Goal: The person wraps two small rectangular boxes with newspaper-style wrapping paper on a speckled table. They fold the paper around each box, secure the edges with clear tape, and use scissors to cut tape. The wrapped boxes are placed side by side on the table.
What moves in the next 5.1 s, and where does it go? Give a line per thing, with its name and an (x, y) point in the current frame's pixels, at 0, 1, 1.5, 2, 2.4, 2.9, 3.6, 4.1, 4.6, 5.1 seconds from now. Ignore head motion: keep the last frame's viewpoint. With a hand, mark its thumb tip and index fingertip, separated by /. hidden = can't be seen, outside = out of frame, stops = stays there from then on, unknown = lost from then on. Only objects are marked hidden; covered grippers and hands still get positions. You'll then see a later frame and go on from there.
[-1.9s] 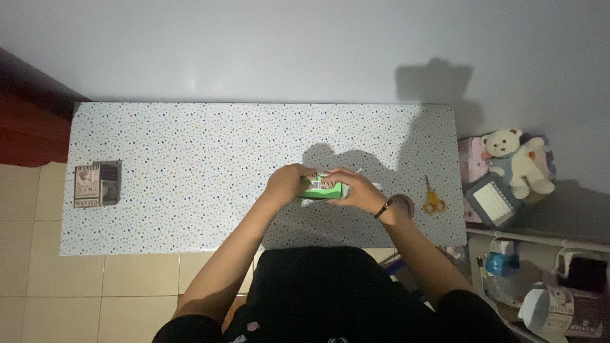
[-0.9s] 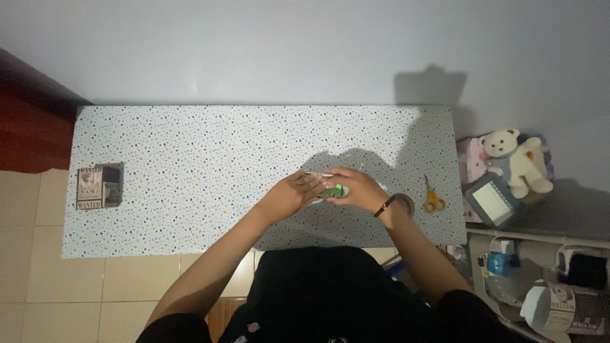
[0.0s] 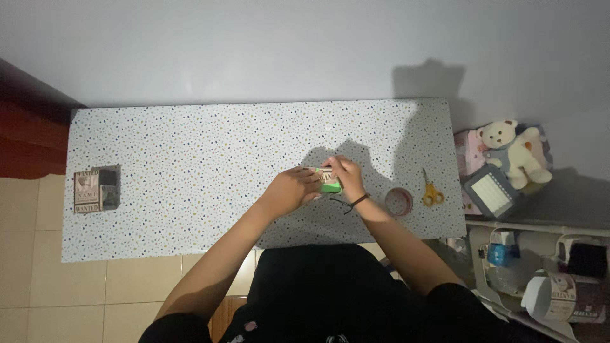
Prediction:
green box wrapped in newspaper-style paper: (324, 181) (322, 184) (315, 182) (316, 181) (313, 182) (314, 183) (313, 184) (313, 181) stops
left hand: (317, 197)/(319, 183) (315, 198)/(324, 173) (313, 200)/(302, 169) (316, 200)/(304, 158) (313, 199)/(305, 165) (313, 199)/(304, 171) (292, 176)/(297, 178) (294, 174)/(299, 176) (300, 172)/(303, 170) (307, 175)/(308, 159)
right hand: (332, 160)/(325, 166) (341, 149)/(330, 168) (337, 148)/(322, 166) (338, 147)/(331, 168) (335, 149)/(325, 169) (330, 149)/(325, 172) (331, 148)/(324, 171) (322, 152)/(314, 170) (311, 163)/(310, 158) (312, 156)/(308, 149)

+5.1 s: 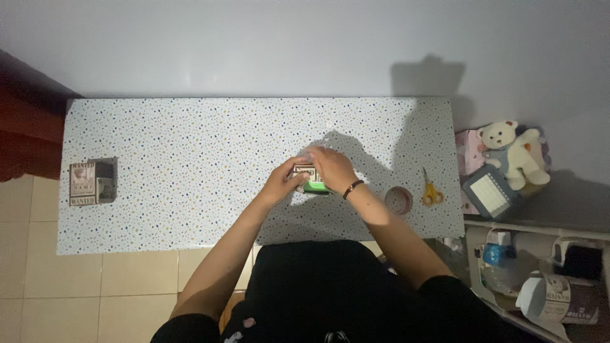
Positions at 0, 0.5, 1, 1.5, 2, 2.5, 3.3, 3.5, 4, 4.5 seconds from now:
left hand: (307, 176)/(309, 161) (308, 180)/(313, 168) (311, 177)/(319, 165) (310, 172)/(316, 162) (312, 172)/(315, 162) (313, 171)/(316, 161) (309, 164)/(308, 164) (308, 162)/(308, 163) (308, 162)/(313, 160) (293, 191)/(296, 178)
right hand: (313, 158)/(309, 151) (316, 154)/(322, 152) (316, 156)/(328, 168) (328, 197)/(327, 181) (325, 193)/(328, 185) (325, 190)/(321, 181) (327, 195)/(313, 183) (328, 194)/(312, 184) (324, 193)/(305, 183) (323, 191)/(305, 181)

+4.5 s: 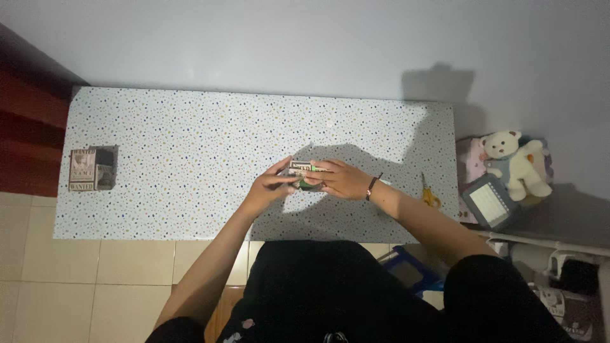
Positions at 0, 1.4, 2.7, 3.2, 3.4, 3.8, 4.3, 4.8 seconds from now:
left hand: (293, 192)/(296, 178) (302, 190)/(304, 182) (298, 181)/(303, 172) (299, 183)/(298, 170) (297, 182)/(296, 179) (295, 178)/(294, 162) (302, 170)/(298, 162) (306, 171)/(309, 163)
right hand: (323, 191)/(305, 181) (319, 190)/(304, 180) (312, 189)/(303, 168) (315, 187)/(307, 172) (316, 187)/(323, 176) (318, 183)/(325, 180) (319, 174)/(319, 162) (318, 170)/(319, 167)

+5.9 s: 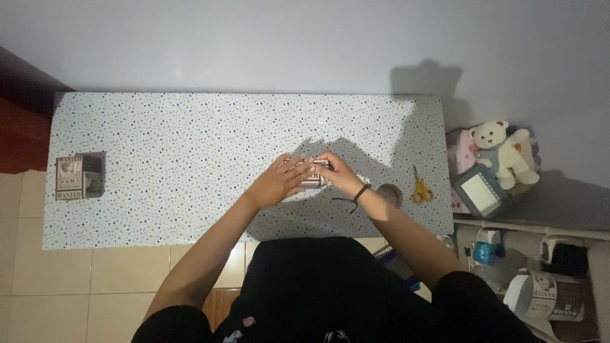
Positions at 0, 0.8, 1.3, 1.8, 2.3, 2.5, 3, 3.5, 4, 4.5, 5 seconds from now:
green box wrapped in newspaper-style paper: (311, 174) (308, 174) (296, 167) (281, 175) (281, 175) (282, 177) (286, 180) (290, 178) (288, 177) (285, 176) (262, 115)
left hand: (301, 191)/(313, 168) (300, 189)/(312, 168) (284, 157)/(280, 139) (255, 184)/(254, 181) (262, 187)/(259, 173) (265, 190)/(256, 175) (267, 195)/(261, 182) (265, 190)/(264, 180) (262, 190)/(254, 180) (270, 198)/(252, 178) (284, 206)/(282, 200)
right hand: (315, 167)/(315, 164) (345, 170)/(329, 177) (322, 174)/(311, 180) (310, 180)/(309, 173) (311, 184)/(313, 172) (312, 185)/(316, 174) (317, 188)/(321, 179) (318, 186)/(315, 175) (322, 185)/(329, 173) (318, 190)/(337, 169) (320, 191)/(332, 170)

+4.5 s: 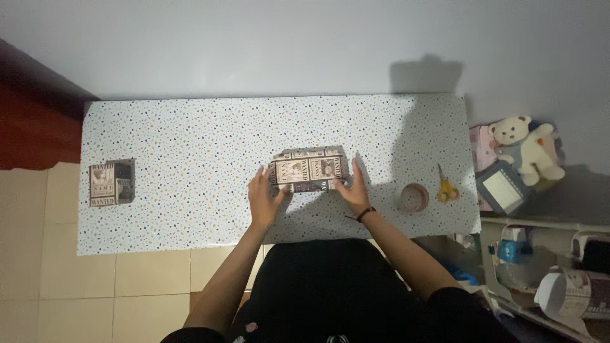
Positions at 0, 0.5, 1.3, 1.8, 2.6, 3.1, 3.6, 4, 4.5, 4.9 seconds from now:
green box wrapped in newspaper-style paper: (306, 171) (280, 150) stops
roll of clear tape: (414, 197) (414, 197) (414, 197) (414, 197) (414, 197) (414, 197) (414, 197) (414, 197) (414, 197) (379, 180)
left hand: (287, 188)/(269, 168) (301, 197)/(299, 190) (314, 186)/(317, 180) (341, 229)/(347, 225) (365, 269)/(369, 265) (372, 252)/(374, 250) (374, 221)/(377, 220) (369, 194)/(372, 191) (355, 192)/(351, 183) (362, 194)/(358, 191)
right hand: (335, 181)/(355, 160) (337, 182)/(351, 161) (337, 197)/(357, 186) (344, 248)/(365, 242) (357, 285)/(377, 286) (368, 268)/(386, 266) (380, 241)/(395, 235) (384, 216)/(397, 206) (397, 195)/(402, 182) (400, 195)/(399, 180)

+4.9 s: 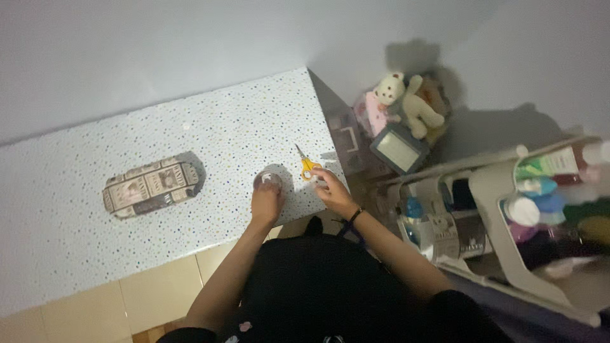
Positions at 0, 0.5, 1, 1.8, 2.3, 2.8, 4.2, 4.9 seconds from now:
roll of clear tape: (268, 182) (300, 194) (296, 210) (295, 210) (291, 214) (292, 214) (295, 230) (300, 232)
left hand: (282, 192)/(278, 189) (290, 198)/(292, 193) (289, 197)/(293, 194) (293, 196)/(296, 193) (300, 199)/(292, 187) (302, 201)/(287, 176) (306, 205)/(299, 183) (310, 215)/(307, 184)
right hand: (313, 187)/(312, 172) (326, 168)/(313, 163) (315, 174)/(304, 173) (310, 177)/(310, 174) (308, 175)/(311, 172) (308, 178)/(312, 173) (304, 176)/(305, 173) (310, 169)/(310, 170)

